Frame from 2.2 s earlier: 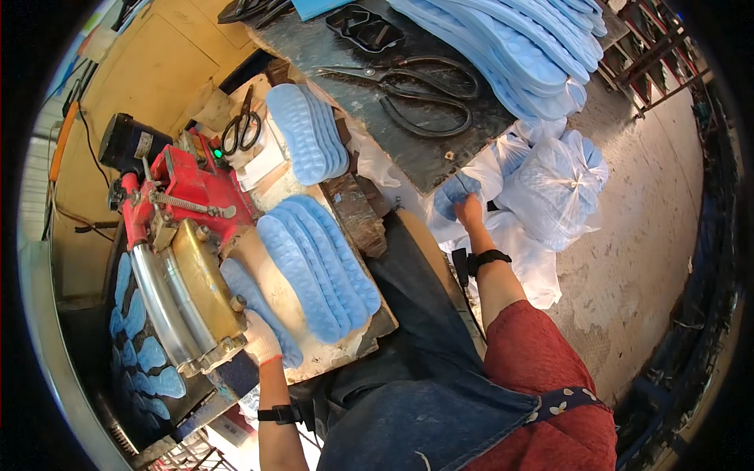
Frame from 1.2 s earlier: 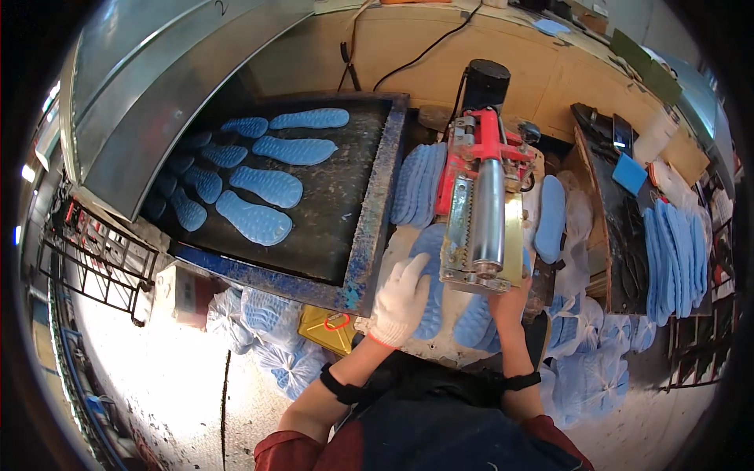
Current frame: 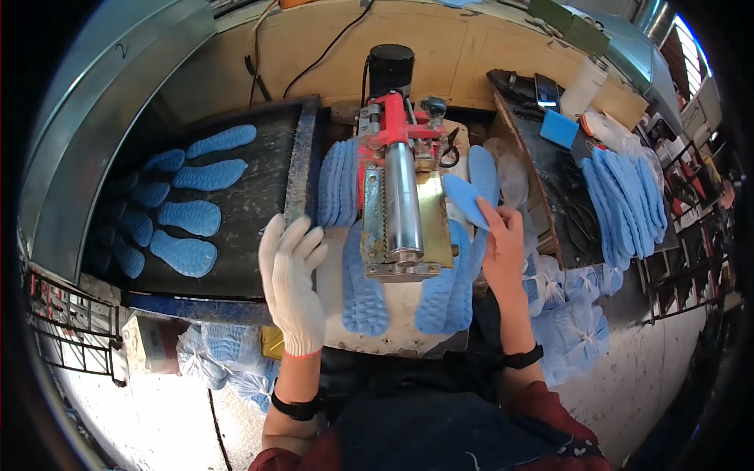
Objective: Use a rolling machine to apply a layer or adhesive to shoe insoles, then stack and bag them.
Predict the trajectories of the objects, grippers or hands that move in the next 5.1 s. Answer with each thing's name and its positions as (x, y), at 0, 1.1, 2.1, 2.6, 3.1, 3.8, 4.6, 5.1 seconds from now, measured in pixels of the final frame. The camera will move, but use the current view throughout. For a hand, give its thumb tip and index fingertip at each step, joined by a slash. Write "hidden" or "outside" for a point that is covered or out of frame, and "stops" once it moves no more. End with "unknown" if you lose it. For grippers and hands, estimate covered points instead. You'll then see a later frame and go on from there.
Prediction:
blue textured insole: (467, 203) (369, 218) (266, 238) (241, 244) stops
blue textured insole: (436, 294) (436, 294) (456, 290) (445, 198) (426, 211) (352, 273) (257, 195) (251, 201)
blue textured insole: hidden hidden (435, 305) (435, 305) (435, 305) (435, 305) (438, 309) (470, 218)
left hand: (280, 252)/(279, 220) (312, 218)/(339, 199) (223, 237)/(232, 225) (266, 209)/(285, 172) (326, 165)/(333, 139) (329, 254)/(360, 240) (219, 186)/(235, 189) (241, 219)/(254, 198)
right hand: (491, 233)/(489, 204) (423, 274)/(419, 266) (469, 249)/(465, 237) (483, 220)/(469, 193) (477, 249)/(483, 240) (441, 280)/(464, 246) (443, 283)/(466, 249) (474, 246)/(472, 231)

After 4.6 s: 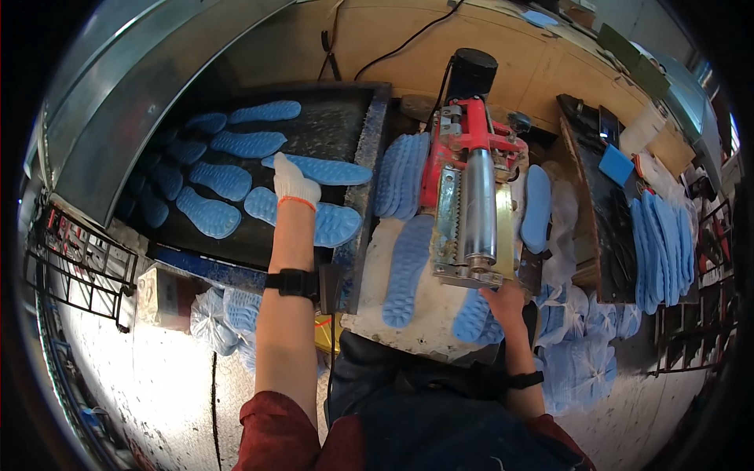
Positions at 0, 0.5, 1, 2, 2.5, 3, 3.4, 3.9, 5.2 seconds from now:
blue textured insole: (318, 170) (272, 173) stops
blue textured insole: (474, 318) (528, 235) (498, 212) (404, 261) (355, 168) (324, 136) stops
blue textured insole: (406, 271) (406, 271) (406, 271) (421, 278) (427, 281) (520, 282) (535, 237) (503, 212) (367, 176)
left hand: (279, 152)/(294, 160) (311, 190)/(323, 172) (402, 178)/(405, 139) (383, 232)/(407, 235) (322, 143)/(329, 140) (292, 113)/(304, 117) (323, 157)/(330, 141) (382, 165)/(410, 144) (324, 145)/(351, 144)
right hand: (482, 294)/(510, 264) (524, 262)/(524, 248) (531, 242)/(534, 216) (422, 260)/(422, 239) (447, 259)/(453, 237) (527, 282)/(527, 264) (538, 265)/(547, 243) (528, 239)/(537, 207) (491, 294)/(500, 271)

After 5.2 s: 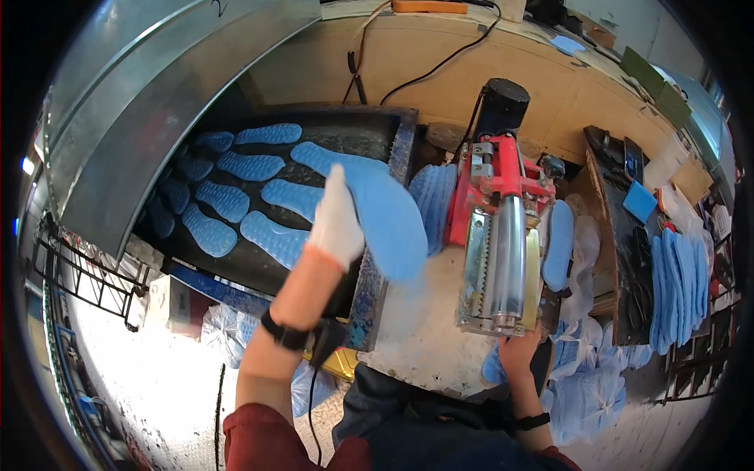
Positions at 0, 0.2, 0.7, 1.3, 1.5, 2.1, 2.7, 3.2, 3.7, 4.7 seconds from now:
blue textured insole: (388, 221) (353, 133) (319, 134) stops
blue textured insole: (494, 365) (494, 365) (494, 365) (494, 365) (494, 365) (494, 365) (510, 325) (587, 347) (694, 304) hidden
blue textured insole: hidden hidden hidden hidden hidden hidden (445, 369) (431, 383) (442, 373) (440, 336)
left hand: (344, 182)/(371, 181) (315, 115)/(333, 121) (325, 124)/(330, 110) (377, 321)/(382, 322) (406, 324)/(407, 316) (490, 396)/(505, 371) (426, 370)/(422, 347) (403, 380)/(406, 359) (420, 376)/(420, 356) (417, 331)/(417, 308)
right hand: (505, 332)/(516, 309) (497, 330)/(509, 310) (505, 329)/(518, 311) (538, 358)/(540, 359) (540, 357)/(542, 362) (576, 377)/(583, 372) (494, 338)/(524, 320) (570, 354)/(579, 335) (695, 289)/(692, 281) (561, 317)/(568, 290)

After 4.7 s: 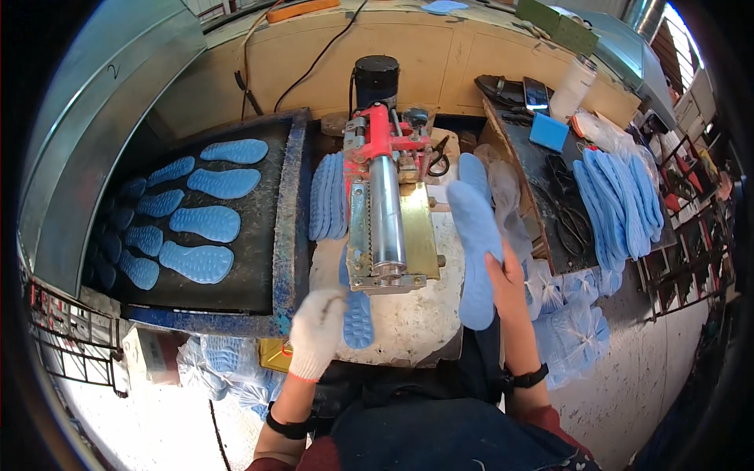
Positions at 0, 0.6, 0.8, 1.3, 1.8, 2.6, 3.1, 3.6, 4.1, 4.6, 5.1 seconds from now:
blue textured insole: (477, 250) (416, 220) (398, 219) (338, 279) (256, 241) (238, 241) stops
blue textured insole: (356, 304) (356, 304) (356, 304) (356, 295) (356, 288) (455, 218) (401, 219) (356, 229) (328, 283) (281, 165) (278, 161)
left hand: (340, 305)/(335, 285) (281, 188)/(315, 156) (302, 216)/(318, 182) (301, 258)/(335, 242) (222, 205)/(257, 210) (259, 212)/(267, 201) (336, 195)/(337, 160) (318, 233)/(338, 211) (284, 249)/(328, 246) (260, 136)/(275, 142) (240, 138)/(234, 127)
right hand: (486, 261)/(487, 233) (484, 270)/(482, 262) (443, 285)/(441, 281) (370, 288)/(370, 263) (369, 285)/(380, 269) (484, 239)/(479, 213) (481, 248)/(487, 230) (425, 273)/(426, 256) (422, 281)/(424, 267) (418, 287)/(420, 267) (420, 286)/(417, 273)

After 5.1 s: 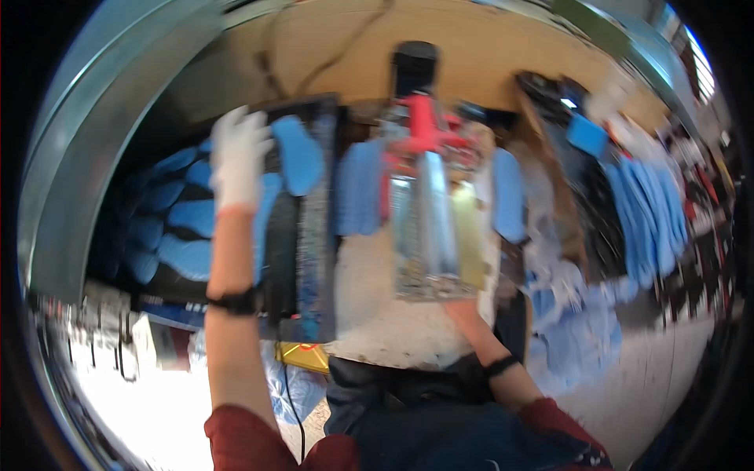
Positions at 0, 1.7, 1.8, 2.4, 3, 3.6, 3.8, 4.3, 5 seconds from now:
small bunch of blue insoles: hidden hidden hidden (513, 394) (572, 391) (708, 211) (678, 197) hidden hidden
left hand: (256, 129)/(249, 117) (495, 334)/(497, 320) (496, 334)/(498, 320) (500, 338)/(502, 326) (557, 372)/(569, 361) (558, 364)/(566, 353) (549, 361)/(556, 351) (514, 354)/(521, 346) (521, 357)/(523, 348)
right hand: (443, 284)/(440, 271) (502, 372)/(502, 364) (500, 375)/(500, 367) (506, 394)/(520, 392) (579, 401)/(577, 392) (693, 236)/(697, 226) (672, 216)/(675, 207) (600, 336)/(592, 340) (510, 336)/(508, 333)

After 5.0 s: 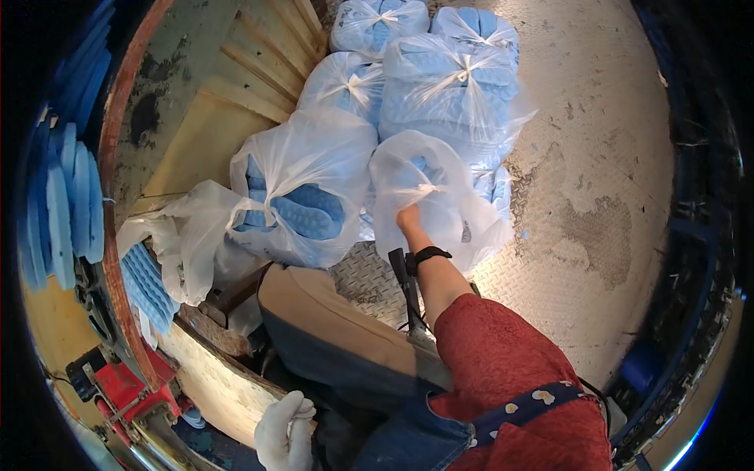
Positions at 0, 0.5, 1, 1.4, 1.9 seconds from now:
translucent white plastic bag: (434, 200) (437, 209) (461, 211) (425, 278) (428, 350)
left hand: (301, 419)/(298, 394) (287, 410)/(287, 385) (308, 398)/(309, 372) (427, 316)/(448, 263) (413, 381)/(409, 322)
right hand: (377, 212)/(373, 209) (364, 202)/(360, 199) (425, 213)/(421, 206) (445, 296)/(432, 275) (456, 312)/(434, 284)

